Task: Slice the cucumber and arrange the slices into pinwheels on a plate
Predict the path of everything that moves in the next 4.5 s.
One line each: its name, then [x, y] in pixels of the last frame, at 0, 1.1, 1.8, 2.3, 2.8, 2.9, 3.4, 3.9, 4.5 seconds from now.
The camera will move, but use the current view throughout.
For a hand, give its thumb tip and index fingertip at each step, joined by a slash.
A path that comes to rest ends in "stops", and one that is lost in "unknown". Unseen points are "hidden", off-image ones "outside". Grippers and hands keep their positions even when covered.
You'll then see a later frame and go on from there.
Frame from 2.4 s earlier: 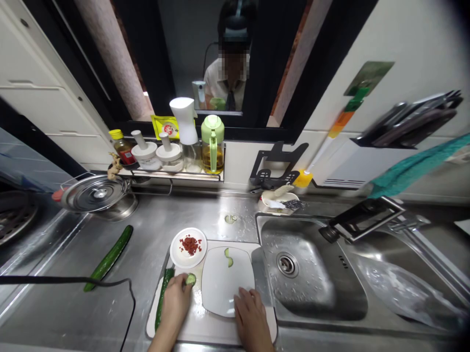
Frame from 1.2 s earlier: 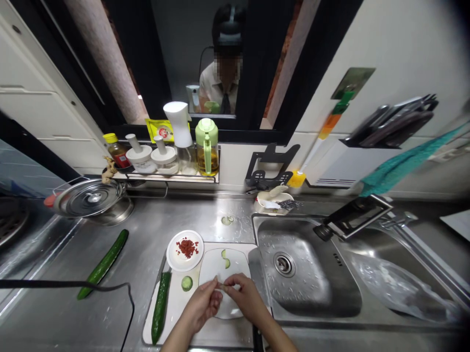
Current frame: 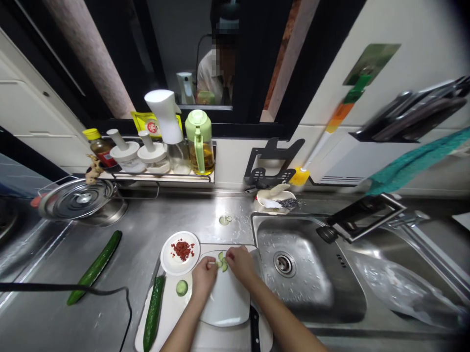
thin cucumber slice: hidden hidden hidden hidden [182, 286] [182, 288] [210, 297] [223, 298] [238, 291]
left hand: [215, 264]/[216, 261] [215, 265]/[217, 260] [193, 275]/[196, 271] [177, 290]/[179, 281] [178, 288]/[181, 289] [177, 287]/[180, 290] [207, 296]/[204, 297] [226, 283]/[228, 294] [234, 288]/[232, 289]
right hand: [229, 257]/[226, 259] [228, 255]/[227, 258] [238, 274]/[235, 278] [236, 306]/[232, 312] [233, 307]/[230, 314] [233, 307]/[230, 314] [218, 299]/[212, 291] [229, 298]/[227, 301] [247, 287]/[244, 287]

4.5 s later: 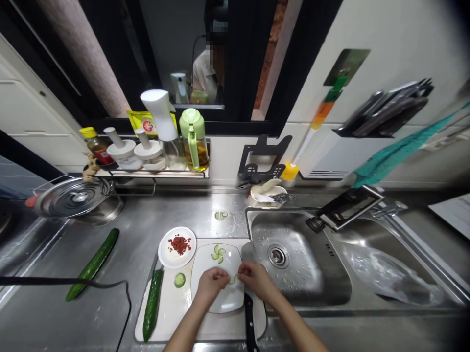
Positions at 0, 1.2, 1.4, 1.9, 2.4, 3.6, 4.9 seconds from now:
thin cucumber slice: hidden hidden hidden hidden hidden [192, 278] [233, 289]
left hand: [229, 277]/[227, 278] [228, 275]/[232, 278] [228, 275]/[232, 278] [228, 275]/[232, 278] [203, 276]/[204, 271] [192, 281]/[190, 284] [232, 284]/[230, 281]
right hand: [242, 275]/[239, 276] [246, 284]/[241, 278] [248, 293]/[240, 278] [246, 290]/[240, 276] [242, 292]/[237, 279] [223, 299]/[216, 291] [240, 296]/[238, 299]

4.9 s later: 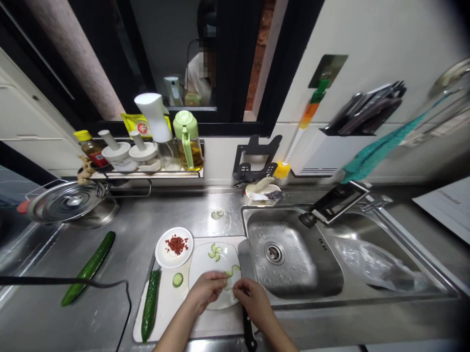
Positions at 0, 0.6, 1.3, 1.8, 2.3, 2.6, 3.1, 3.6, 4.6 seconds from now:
thin cucumber slice: [230, 285] [232, 279] [232, 271] [232, 271] [234, 272] [231, 270] stops
thin cucumber slice: hidden hidden hidden hidden hidden hidden [178, 277] [178, 278] [211, 291]
left hand: [228, 280]/[227, 278] [230, 270]/[228, 271] [227, 264]/[230, 265] [227, 264]/[230, 264] [226, 261]/[230, 266] [204, 268]/[208, 268] [172, 280]/[175, 273] [173, 279]/[175, 281] [208, 277]/[207, 291]
right hand: [237, 291]/[235, 293] [239, 284]/[239, 284] [239, 276]/[235, 279] [237, 276]/[235, 276] [242, 279]/[238, 282] [240, 292]/[236, 297] [229, 300]/[226, 306] [229, 302]/[225, 307] [218, 287]/[216, 292]

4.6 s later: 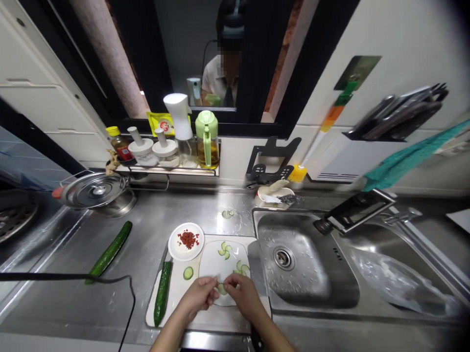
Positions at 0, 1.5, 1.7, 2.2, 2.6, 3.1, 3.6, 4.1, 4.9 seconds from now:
thin cucumber slice: hidden hidden hidden hidden hidden hidden [189, 271] [189, 271] [215, 287]
left hand: [219, 274]/[217, 288] [218, 284]/[220, 283] [218, 283]/[221, 287] [219, 284]/[221, 292] [219, 284]/[222, 291] [204, 277]/[209, 278] [184, 275]/[187, 268] [184, 275]/[189, 268] [215, 282]/[212, 283]
right hand: [228, 284]/[226, 289] [231, 292]/[228, 296] [231, 304]/[224, 297] [231, 311]/[223, 298] [231, 311]/[223, 298] [232, 310]/[225, 299] [234, 311]/[227, 302] [234, 313]/[226, 304] [220, 283]/[216, 283]

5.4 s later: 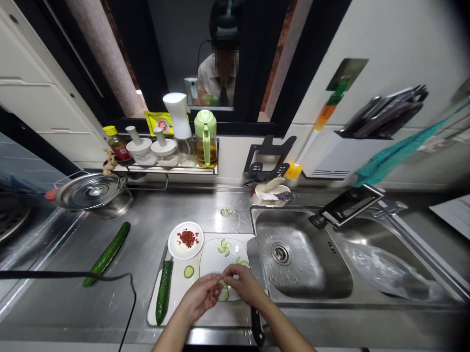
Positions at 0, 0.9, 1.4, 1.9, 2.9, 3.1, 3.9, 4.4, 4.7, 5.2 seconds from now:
thin cucumber slice: hidden hidden hidden hidden [189, 270] [189, 270] [204, 273] [210, 274] [211, 270] [209, 266]
left hand: [221, 277]/[220, 277] [218, 288]/[221, 290] [219, 287]/[222, 293] [217, 289]/[222, 294] [184, 274]/[187, 269] [184, 273]/[187, 272] [205, 273]/[202, 274] [207, 263]/[210, 270] [211, 266]/[209, 264] [202, 266]/[206, 267]
right hand: [226, 277]/[223, 280] [229, 278]/[227, 283] [227, 278]/[227, 283] [226, 278]/[227, 282] [237, 295]/[234, 298] [237, 295]/[234, 299] [212, 275]/[208, 270] [215, 271]/[212, 274] [220, 270]/[216, 273] [218, 260]/[215, 262]

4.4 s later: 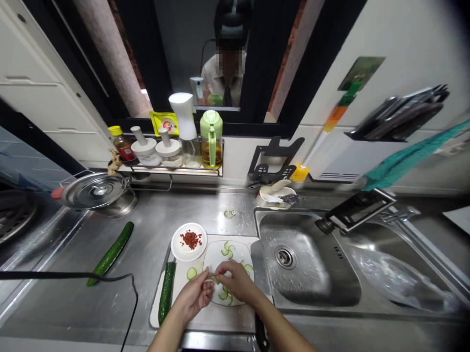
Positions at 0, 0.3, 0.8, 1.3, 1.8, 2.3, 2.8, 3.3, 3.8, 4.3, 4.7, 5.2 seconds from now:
thin cucumber slice: [214, 278] [215, 274] [212, 269] stops
thin cucumber slice: [192, 273] [192, 273] [192, 273] [192, 273] [192, 273] [192, 273] [192, 273] [195, 273] [215, 279] [217, 279] [213, 271] [213, 269]
left hand: [211, 266]/[213, 274] [214, 270]/[212, 267] [206, 269]/[209, 270] [203, 267]/[206, 265] [204, 268]/[207, 266] [197, 268]/[199, 264] [188, 275]/[188, 273] [191, 275]/[194, 276] [214, 276]/[214, 277] [217, 272]/[214, 272] [210, 268]/[210, 267] [207, 263]/[210, 265]
right hand: [218, 275]/[216, 278] [223, 274]/[219, 277] [221, 263]/[219, 265] [217, 261]/[216, 265] [220, 274]/[215, 270] [222, 274]/[217, 270] [229, 288]/[224, 286] [227, 287]/[220, 285] [220, 276]/[217, 277] [224, 281]/[221, 283] [223, 277]/[218, 278] [221, 271]/[216, 273]

